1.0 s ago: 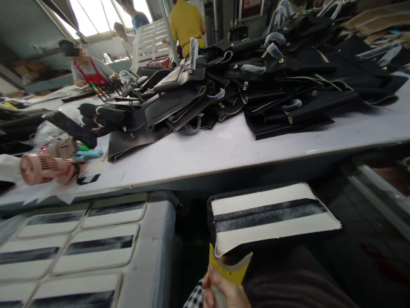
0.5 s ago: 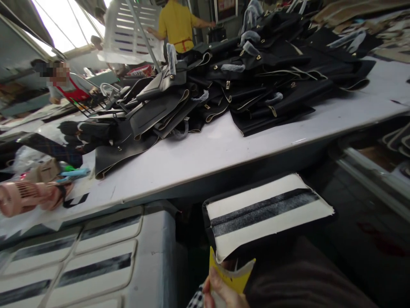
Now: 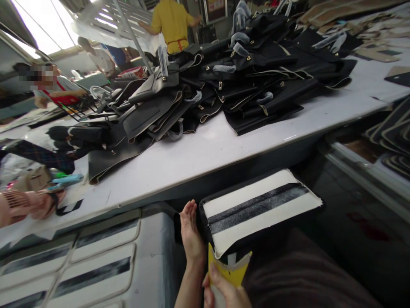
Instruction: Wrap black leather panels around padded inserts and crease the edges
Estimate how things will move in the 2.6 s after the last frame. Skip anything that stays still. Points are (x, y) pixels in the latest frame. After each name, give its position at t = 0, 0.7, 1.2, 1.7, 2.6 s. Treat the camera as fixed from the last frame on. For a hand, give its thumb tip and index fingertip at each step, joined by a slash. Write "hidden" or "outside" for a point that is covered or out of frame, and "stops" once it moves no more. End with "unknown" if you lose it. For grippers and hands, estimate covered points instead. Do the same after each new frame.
yellow creasing tool with wrapped handle: hidden (232, 268) (234, 260) (236, 253) hidden
left hand: (188, 211)/(194, 202) (201, 206)/(206, 196) (201, 206)/(206, 196) (203, 203)/(207, 196) (214, 201)/(212, 191)

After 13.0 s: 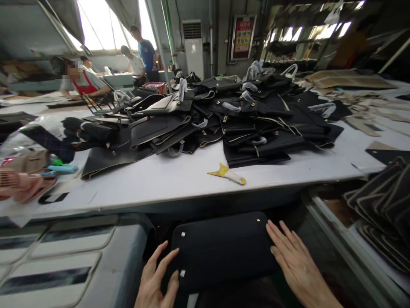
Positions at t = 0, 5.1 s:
black leather base panel with metal studs: (223, 248) outside
right hand: (274, 250)/(268, 227) outside

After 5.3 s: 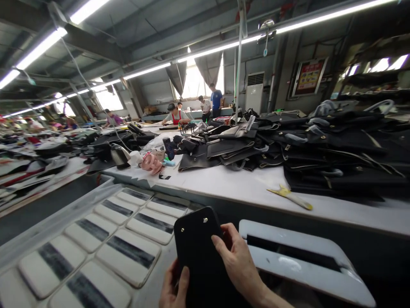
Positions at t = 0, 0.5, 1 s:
black leather bag body with white striped bottom: (219, 229) (234, 229) (221, 215)
black leather base panel with metal studs: (204, 264) (222, 269) (231, 268)
left hand: (183, 263)/(180, 258) (204, 255)/(197, 250) (206, 247)/(210, 252)
right hand: (213, 234)/(215, 236) (233, 233)/(238, 246) (241, 233)/(238, 232)

